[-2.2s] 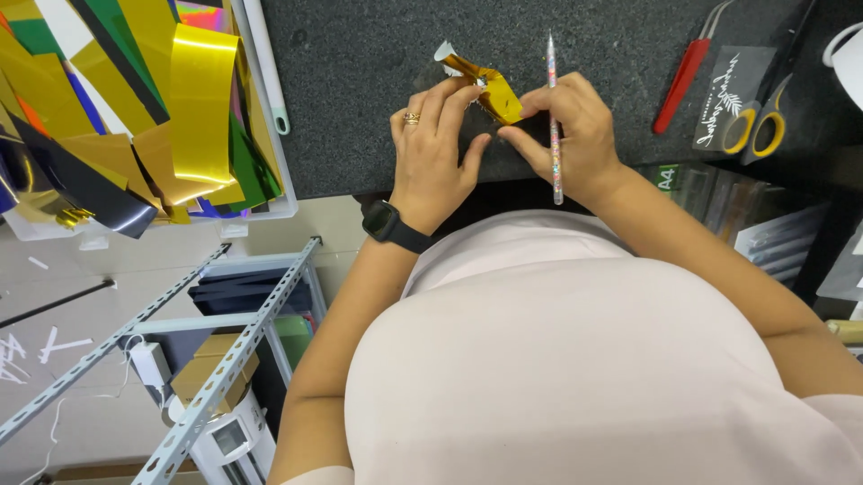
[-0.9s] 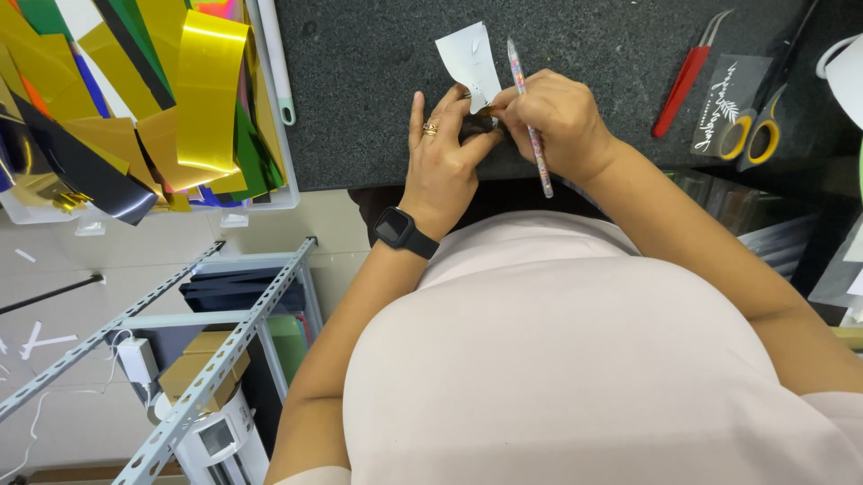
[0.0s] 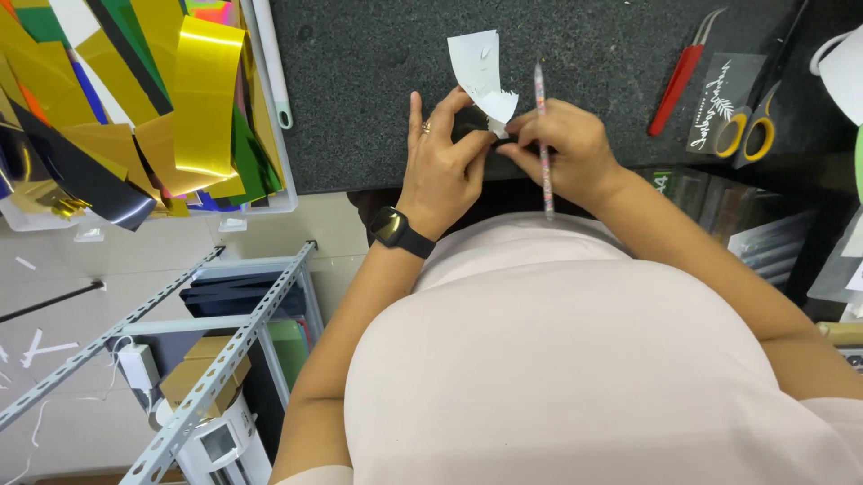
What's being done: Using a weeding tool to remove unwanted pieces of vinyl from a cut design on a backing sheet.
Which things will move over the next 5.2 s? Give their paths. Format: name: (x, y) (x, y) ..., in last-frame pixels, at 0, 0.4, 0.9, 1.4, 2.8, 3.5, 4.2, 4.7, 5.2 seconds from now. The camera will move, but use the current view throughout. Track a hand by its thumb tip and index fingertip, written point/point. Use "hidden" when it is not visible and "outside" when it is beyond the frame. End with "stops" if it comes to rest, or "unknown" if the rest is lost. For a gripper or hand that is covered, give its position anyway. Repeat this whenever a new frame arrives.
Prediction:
patterned weeding pen: (543, 139) (525, 140) (518, 123) (518, 108) (536, 125) (525, 111) (533, 132) (523, 134) (521, 121)
gold and white vinyl piece on clear backing: (484, 84) (482, 79) (485, 78) (486, 77) (492, 78) (496, 76) stops
left hand: (480, 141)/(491, 143) (481, 130)/(484, 114) (482, 135)/(481, 95) (482, 135)/(475, 86) (496, 130)/(480, 90) (481, 135)/(487, 98) (482, 137)/(492, 128) stops
right hand: (498, 150)/(524, 146) (510, 127)/(519, 146) (521, 117)/(508, 131) (518, 109)/(507, 113) (496, 142)/(521, 130) (500, 110)/(503, 117) (497, 123)/(514, 134) (496, 122)/(502, 136) (500, 106)/(513, 125)

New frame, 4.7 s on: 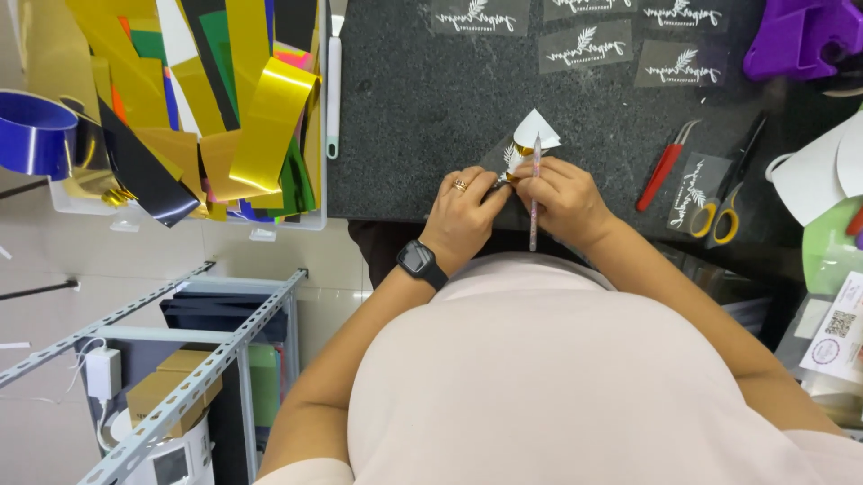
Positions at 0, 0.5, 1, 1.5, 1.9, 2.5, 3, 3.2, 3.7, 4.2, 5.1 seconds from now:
patterned weeding pen: (535, 191) (534, 181) (532, 171) (536, 170) (539, 173) (547, 166) (545, 161) stops
right hand: (514, 178)/(518, 191) (517, 167)/(526, 183) (512, 162)/(528, 173) (516, 165)/(527, 175) (518, 168)/(529, 176) (520, 169)/(535, 168) (519, 166)/(534, 164) stops

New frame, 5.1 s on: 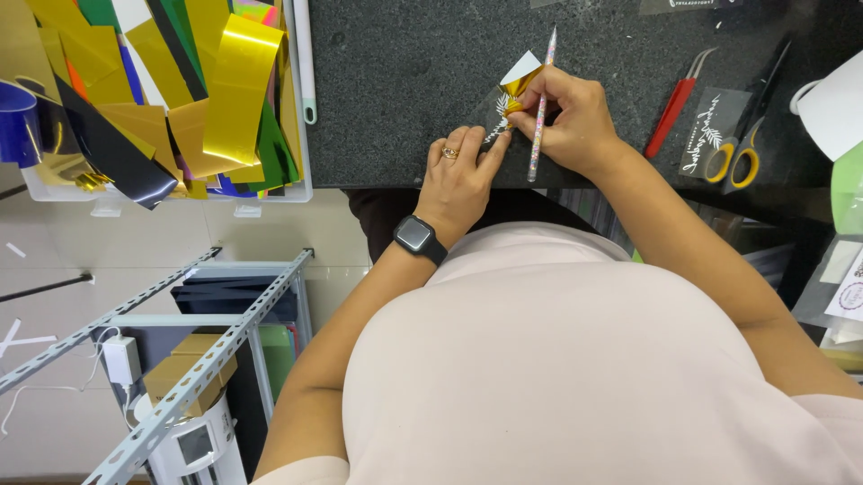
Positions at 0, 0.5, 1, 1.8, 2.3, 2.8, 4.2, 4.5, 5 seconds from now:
patterned weeding pen: (542, 105) (541, 106) (543, 108) (518, 108) (510, 106) (538, 105) (525, 120) (526, 120) (533, 118)
left hand: (481, 155)/(506, 134) (482, 159)/(505, 136) (481, 164)/(505, 135) (490, 162)/(495, 149) (485, 162)/(498, 148) (483, 165)/(506, 135) stops
right hand: (510, 116)/(529, 108) (520, 121)/(532, 111) (528, 122)/(530, 114) (492, 141)/(512, 119) (501, 136)/(509, 112) (512, 129)/(528, 115) (534, 121)/(512, 126) (535, 122)/(515, 127) (543, 123)/(520, 124)

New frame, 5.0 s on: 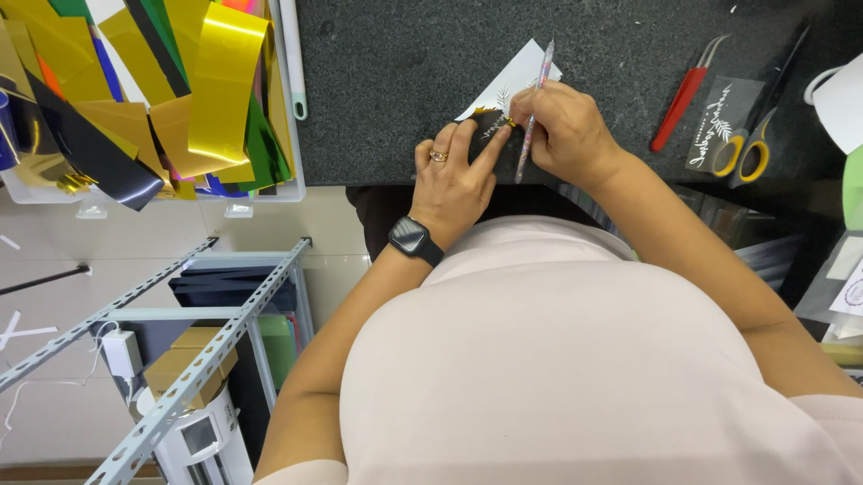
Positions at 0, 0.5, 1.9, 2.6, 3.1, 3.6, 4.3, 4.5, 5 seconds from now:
patterned weeding pen: (534, 112) (537, 111) (533, 104) (547, 99) (593, 144) (560, 180) (552, 179) (556, 177) (578, 167)
left hand: (482, 161)/(505, 128) (482, 160)/(510, 129) (495, 167)/(508, 125) (502, 171)/(507, 130) (488, 135)/(484, 125) (474, 137)/(487, 134) (475, 134)/(489, 132) (480, 127)/(493, 129) (483, 116)/(494, 119)
right hand: (545, 117)/(521, 118) (547, 116)/(524, 118) (545, 110)/(521, 113) (543, 109)/(531, 103) (571, 118)/(562, 86) (509, 147)/(522, 152) (510, 146)/(519, 153) (509, 144)/(521, 152) (530, 140)/(531, 142)

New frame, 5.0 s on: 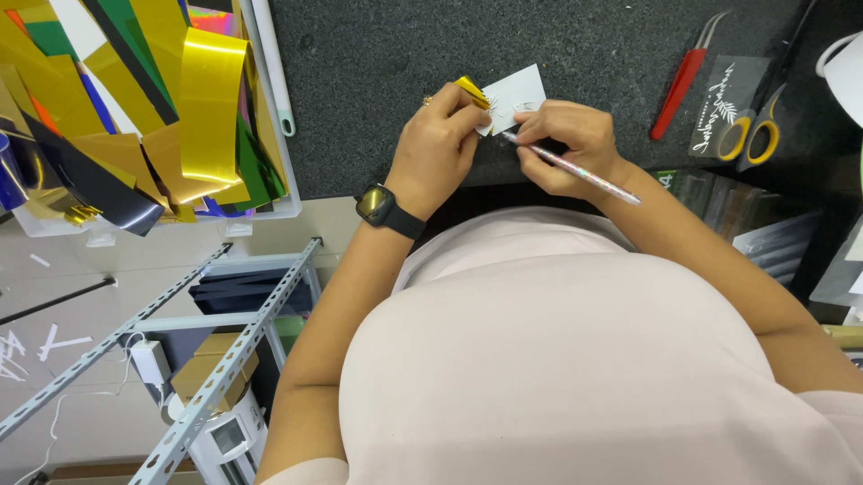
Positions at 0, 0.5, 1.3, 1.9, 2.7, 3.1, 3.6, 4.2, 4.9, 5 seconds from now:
patterned weeding pen: (570, 167) (541, 188) (538, 190) stops
right hand: (520, 141)/(521, 144) (507, 152)/(510, 155) stops

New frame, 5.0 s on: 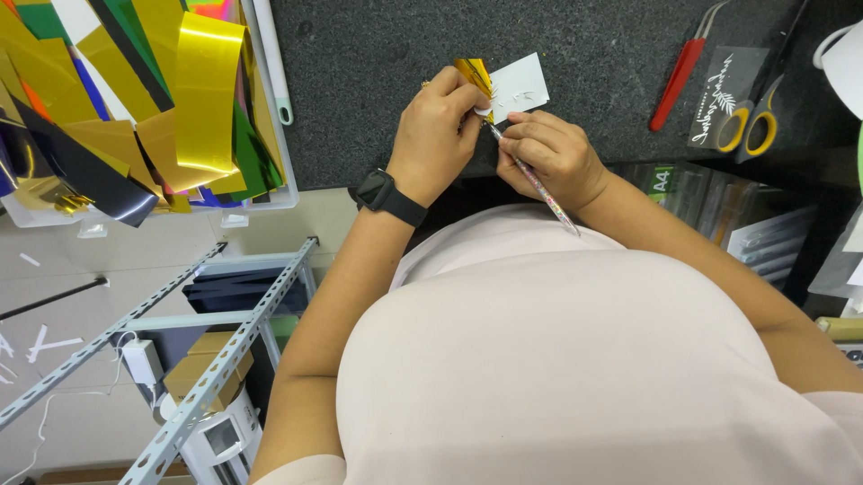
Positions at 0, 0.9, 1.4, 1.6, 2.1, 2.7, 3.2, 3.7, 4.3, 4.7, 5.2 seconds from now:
patterned weeding pen: (534, 179) (537, 180) (537, 180) (537, 180) (533, 179) (533, 180) (533, 180) (535, 180) (553, 149) (550, 142) (549, 138)
left hand: (470, 109)/(481, 108) (479, 114)/(477, 120) (480, 113)/(476, 121) (479, 112)/(475, 119) (479, 112)/(475, 120) (481, 111)/(479, 115) (481, 109)/(480, 112) (481, 107)/(480, 110) stops
right hand: (503, 142)/(508, 147) (506, 144)/(508, 146) (507, 144)/(509, 147) (506, 143)/(508, 147) (505, 142)/(508, 146) (504, 141)/(508, 147) (503, 143)/(507, 147) (505, 144)/(507, 148) (510, 119)/(508, 113) (492, 109)/(502, 108) (493, 107)/(502, 108)

